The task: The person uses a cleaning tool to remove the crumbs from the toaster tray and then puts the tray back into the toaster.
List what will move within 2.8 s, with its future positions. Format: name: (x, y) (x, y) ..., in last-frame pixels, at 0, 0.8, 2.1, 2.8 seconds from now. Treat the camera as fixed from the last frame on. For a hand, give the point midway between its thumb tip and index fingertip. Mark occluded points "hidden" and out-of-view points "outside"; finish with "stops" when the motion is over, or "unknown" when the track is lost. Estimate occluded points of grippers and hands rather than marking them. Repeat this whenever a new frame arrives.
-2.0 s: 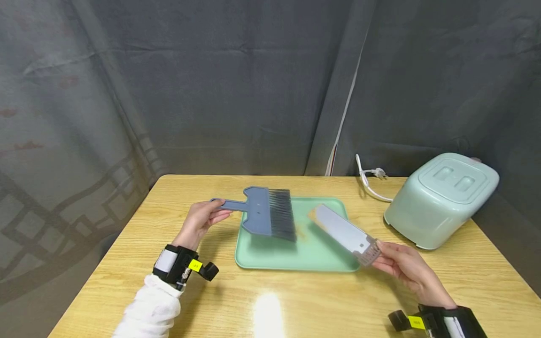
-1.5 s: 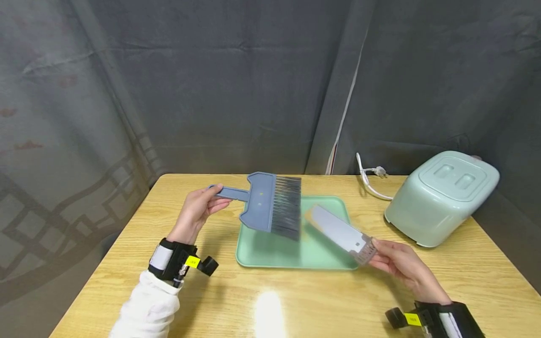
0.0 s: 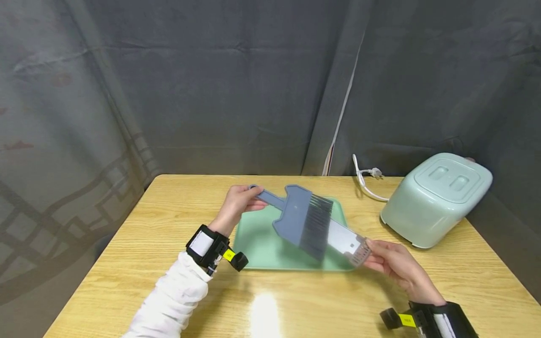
blue-gray hand brush: (294, 214) (284, 209) (270, 203) hidden
left hand: (265, 192) (255, 190) (242, 188) unknown

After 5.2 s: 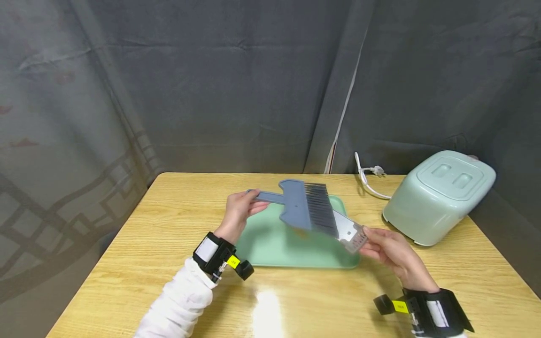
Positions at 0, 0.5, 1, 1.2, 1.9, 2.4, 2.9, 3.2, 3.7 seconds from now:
blue-gray hand brush: (295, 204) (287, 203) (282, 205) (279, 205) (270, 204) (258, 192) (269, 182) (289, 182) (301, 193)
left hand: (263, 194) (254, 194) (249, 195) (246, 195) (237, 194) (222, 183) (229, 174) (250, 171) (267, 179)
right hand: (365, 235) (366, 235) (368, 234) (369, 234) (371, 236) (376, 236) (370, 234) (365, 233) (364, 233)

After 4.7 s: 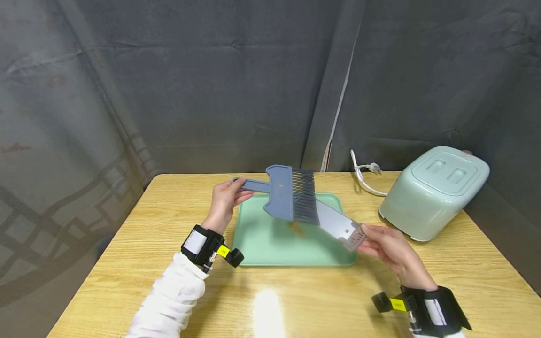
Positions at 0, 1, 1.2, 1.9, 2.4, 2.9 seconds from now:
blue-gray hand brush: (280, 192) (267, 188) (264, 187) (253, 190) (252, 193) (268, 194)
left hand: (247, 181) (234, 180) (232, 179) (221, 183) (215, 187) (231, 187)

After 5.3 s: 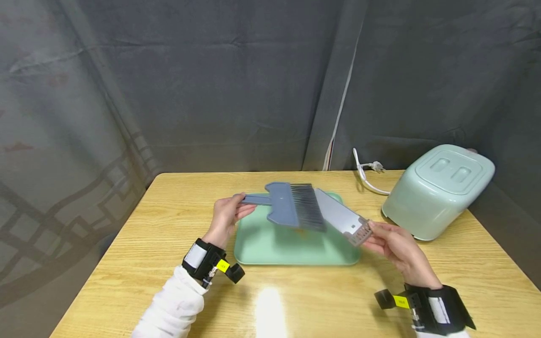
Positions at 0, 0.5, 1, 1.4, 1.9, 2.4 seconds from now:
blue-gray hand brush: (282, 204) (275, 203) (271, 204) (267, 202) (259, 188) (280, 183)
left hand: (248, 197) (240, 197) (237, 197) (232, 196) (222, 183) (241, 176)

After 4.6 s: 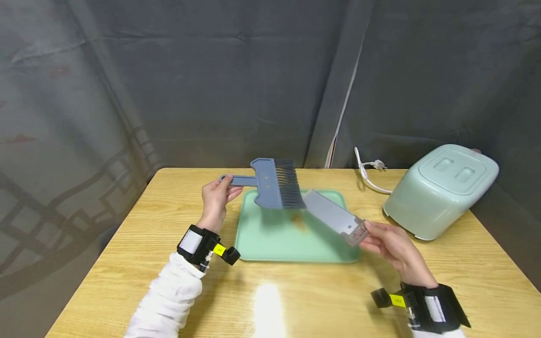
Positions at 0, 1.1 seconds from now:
blue-gray hand brush: (267, 183) (251, 181)
left hand: (235, 178) (217, 177)

